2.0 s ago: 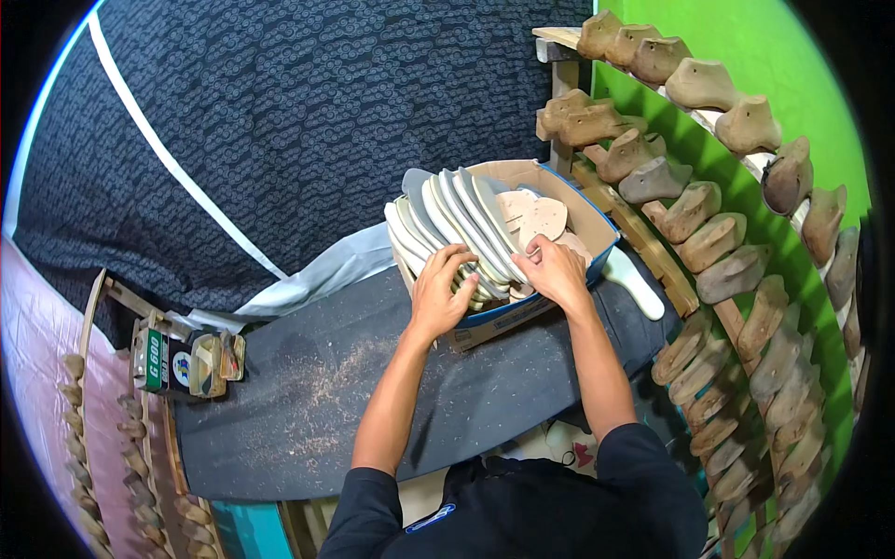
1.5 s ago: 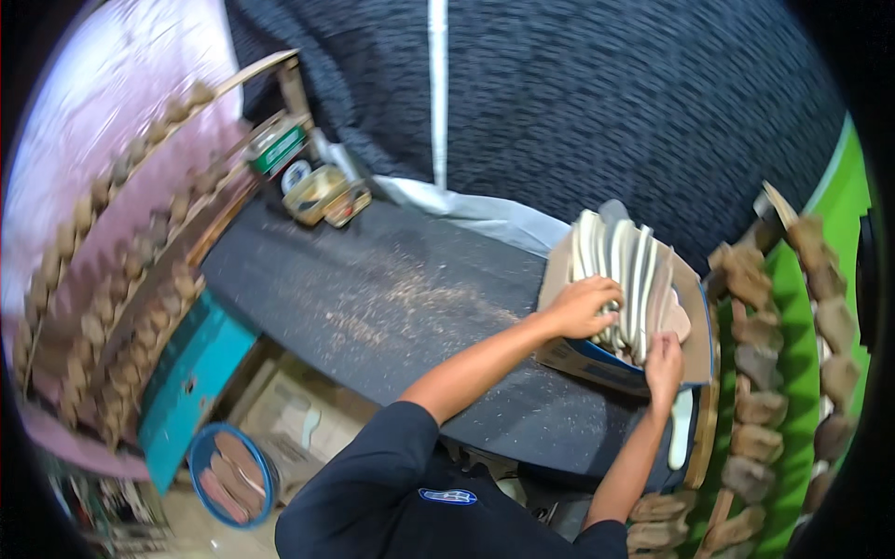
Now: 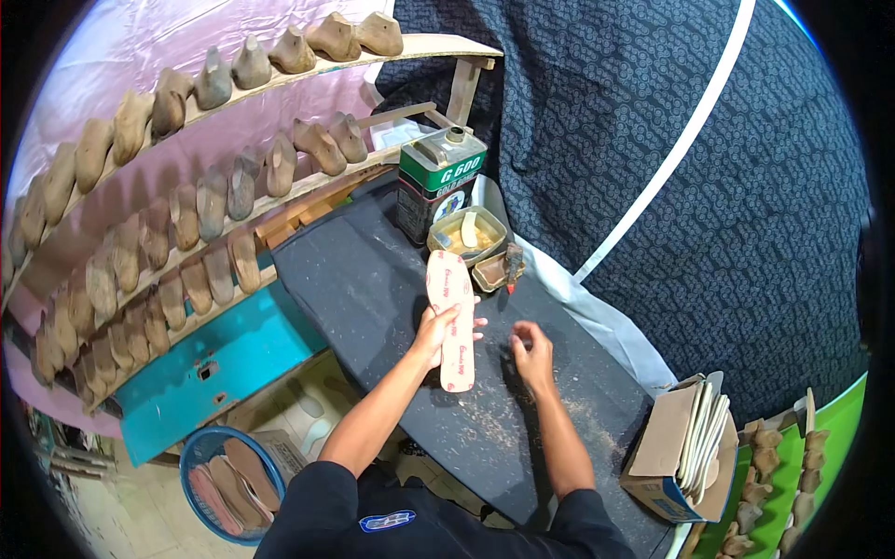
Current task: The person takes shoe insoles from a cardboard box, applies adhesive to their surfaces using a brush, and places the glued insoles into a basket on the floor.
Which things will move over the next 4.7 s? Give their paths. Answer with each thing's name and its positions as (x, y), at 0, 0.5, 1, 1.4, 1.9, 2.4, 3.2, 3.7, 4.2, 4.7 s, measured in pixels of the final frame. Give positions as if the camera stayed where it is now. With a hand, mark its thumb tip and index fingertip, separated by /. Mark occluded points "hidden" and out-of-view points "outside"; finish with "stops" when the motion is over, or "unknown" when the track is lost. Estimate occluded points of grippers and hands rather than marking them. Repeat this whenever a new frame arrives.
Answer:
pink insole with red print: (452, 319) (427, 315) (438, 317) (444, 319) (442, 325) (451, 321) (477, 320) (485, 318) (492, 327) (492, 332)
glue brush with red-tipped handle: (513, 267) (514, 270) (533, 272) (522, 280) (520, 280) (540, 287) (516, 304) (497, 350) (493, 394) (529, 449)
left hand: (460, 306)/(466, 291) (436, 304)/(448, 293) (448, 310)/(461, 300) (454, 312)/(468, 303) (452, 318)/(465, 310) (433, 281)/(479, 304) (474, 282)/(499, 291) (475, 277)/(510, 302) (477, 282)/(520, 305) (469, 282)/(519, 297)
right hand: (514, 337)/(518, 325) (518, 298)/(510, 272) (535, 285)/(533, 274) (523, 293)/(521, 279) (522, 291)/(520, 278) (550, 299)/(554, 291) (506, 314)/(514, 309) (482, 363)/(493, 354) (477, 405)/(489, 398) (532, 448)/(534, 444)

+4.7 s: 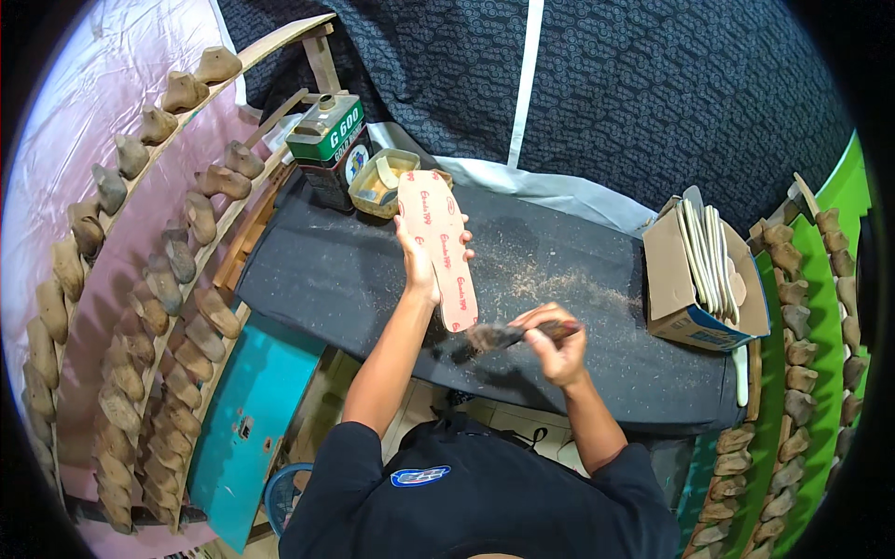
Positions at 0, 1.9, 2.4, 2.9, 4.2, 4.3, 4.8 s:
pink insole with red print: (439, 247) (546, 305) (557, 343) (556, 345) (551, 346) (544, 342) (537, 339)
glue brush with red-tipped handle: (517, 334) (593, 389) (635, 332) (645, 328) (631, 334) (617, 342) (613, 329)
left hand: (392, 215)/(447, 204) (520, 266)/(566, 274) (543, 308)/(575, 314) (547, 311)/(573, 318) (535, 310)/(571, 315) (528, 307)/(562, 309) (516, 302)/(552, 298)
right hand: (528, 334)/(527, 328) (598, 391)/(599, 384) (632, 341)/(638, 332) (642, 335)/(648, 328) (631, 337)/(635, 332) (619, 344)/(622, 340) (616, 336)/(618, 329)

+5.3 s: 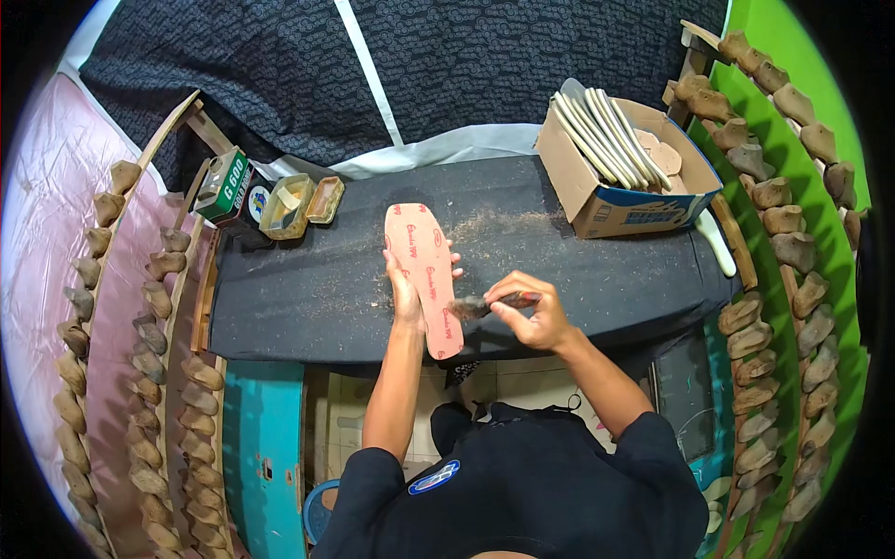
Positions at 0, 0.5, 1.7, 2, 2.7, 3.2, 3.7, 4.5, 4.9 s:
pink insole with red print: (427, 277) (413, 264) (383, 280) (342, 292) (301, 301) (304, 297) (281, 362) (376, 493) (387, 520)
glue brush with red-tipped handle: (489, 305) (491, 326) (470, 325) (412, 335) (333, 177) (330, 189) stops
left hand: (380, 252)/(430, 233) (368, 244)/(420, 218) (335, 277)/(375, 239) (299, 296)/(336, 257) (265, 302)/(292, 272) (270, 295)/(301, 265) (249, 373)/(262, 334) (355, 506)/(353, 500) (371, 523)/(373, 520)
right hand: (496, 306)/(493, 299) (496, 326)/(494, 320) (472, 329)/(472, 325) (421, 330)/(418, 328) (340, 184)/(334, 178) (341, 201)/(335, 192) (283, 343)/(268, 328) (382, 488)/(365, 478) (395, 519)/(376, 504)

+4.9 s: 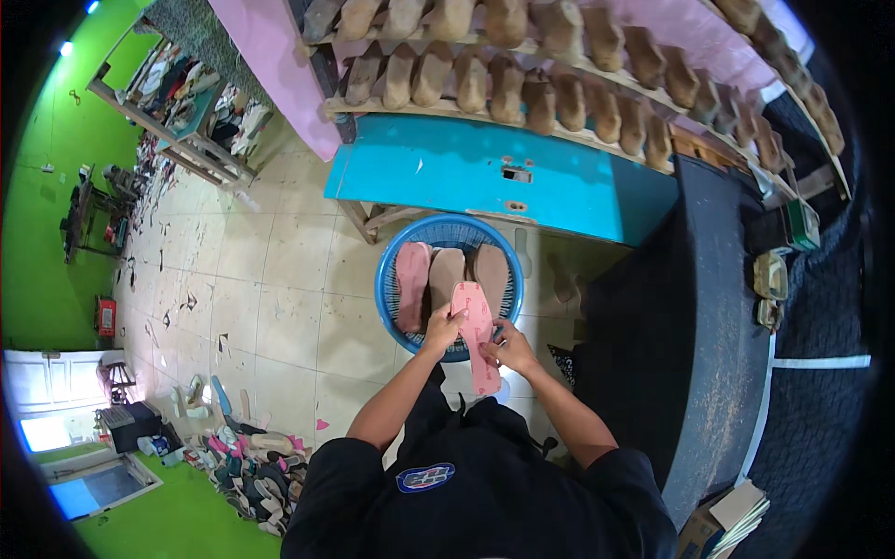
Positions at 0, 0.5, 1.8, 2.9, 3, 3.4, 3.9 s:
pink insole with red print: (477, 333) (441, 270) (446, 258) hidden hidden hidden hidden
left hand: (470, 311)/(468, 309) (446, 296)/(443, 288) (448, 323)/(447, 308) (665, 419)/(672, 412) (674, 448)/(681, 443) (708, 499)/(712, 500) (714, 540)/(713, 544)
right hand: (487, 349)/(498, 321) (458, 319)/(478, 294) (455, 320)/(473, 295) (612, 477)/(616, 469) (620, 498)/(624, 491) (648, 542)/(655, 537) outside

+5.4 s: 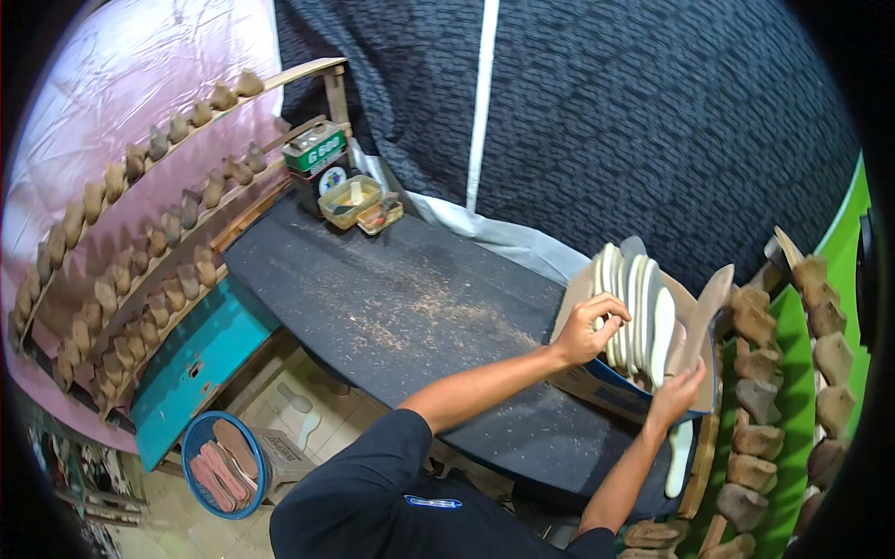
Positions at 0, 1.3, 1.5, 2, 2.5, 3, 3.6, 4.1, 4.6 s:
glue brush with red-tipped handle: (386, 211) (389, 209) (391, 210) (397, 203) (391, 204) (389, 208) (382, 195) (349, 184) (340, 201)
plain tan insole: (702, 321) (333, 241) (329, 241) (335, 245) (341, 249) (339, 251) (340, 243) stops
left hand: (617, 317)/(625, 317) (332, 238)/(337, 220) (330, 239)/(336, 222) (334, 236)/(346, 228) (340, 239)/(352, 231) (338, 240)/(351, 234) (328, 224)/(357, 226) (325, 226)/(350, 228) (320, 229)/(347, 235)
right hand: (687, 370)/(701, 356) (403, 242)/(404, 216) (407, 239)/(395, 210) (409, 222)/(401, 207) (405, 216)/(401, 208) (402, 222)/(397, 213) (397, 204)/(403, 196) (364, 197)/(365, 188) (357, 213)/(357, 206)

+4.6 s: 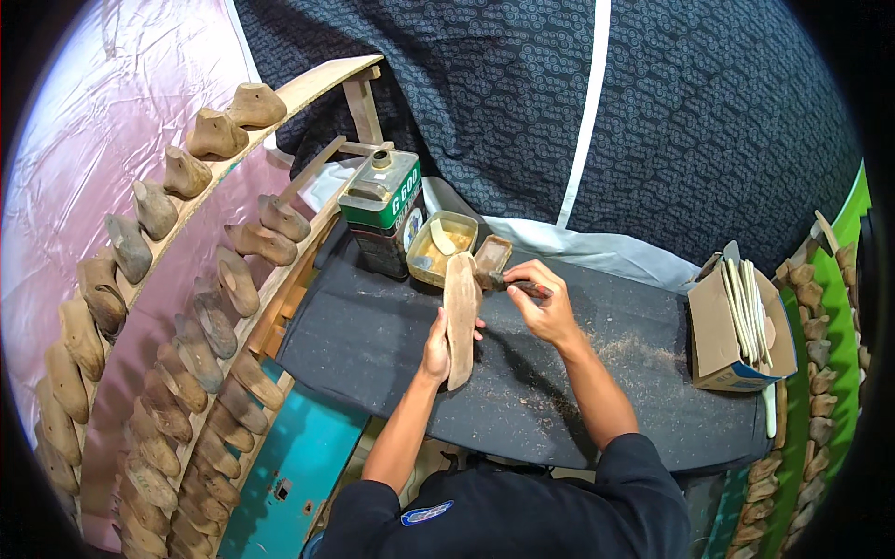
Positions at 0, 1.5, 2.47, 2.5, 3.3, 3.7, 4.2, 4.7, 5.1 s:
glue brush with red-tipped handle: (509, 284) (492, 336) (538, 279) (537, 279) (527, 309) (499, 368) (551, 292) (528, 326) (553, 322)
plain tan insole: (460, 319) (451, 328) (478, 333) (480, 333) (474, 334) (471, 331) (489, 344) (491, 337) (497, 334)
left hand: (437, 308)/(474, 305) (421, 313)/(455, 299) (453, 316)/(479, 301) (454, 316)/(481, 303) (446, 314)/(483, 305) (440, 311)/(479, 302) (470, 327)/(495, 314) (471, 319)/(498, 306) (471, 313)/(507, 305)
right hand: (516, 288)/(513, 278) (502, 332)/(498, 327) (542, 283)/(537, 276) (538, 284)/(534, 277) (523, 322)/(522, 312) (500, 376)/(498, 369) (555, 291)/(552, 289) (523, 331)/(525, 325) (544, 327)/(543, 320)

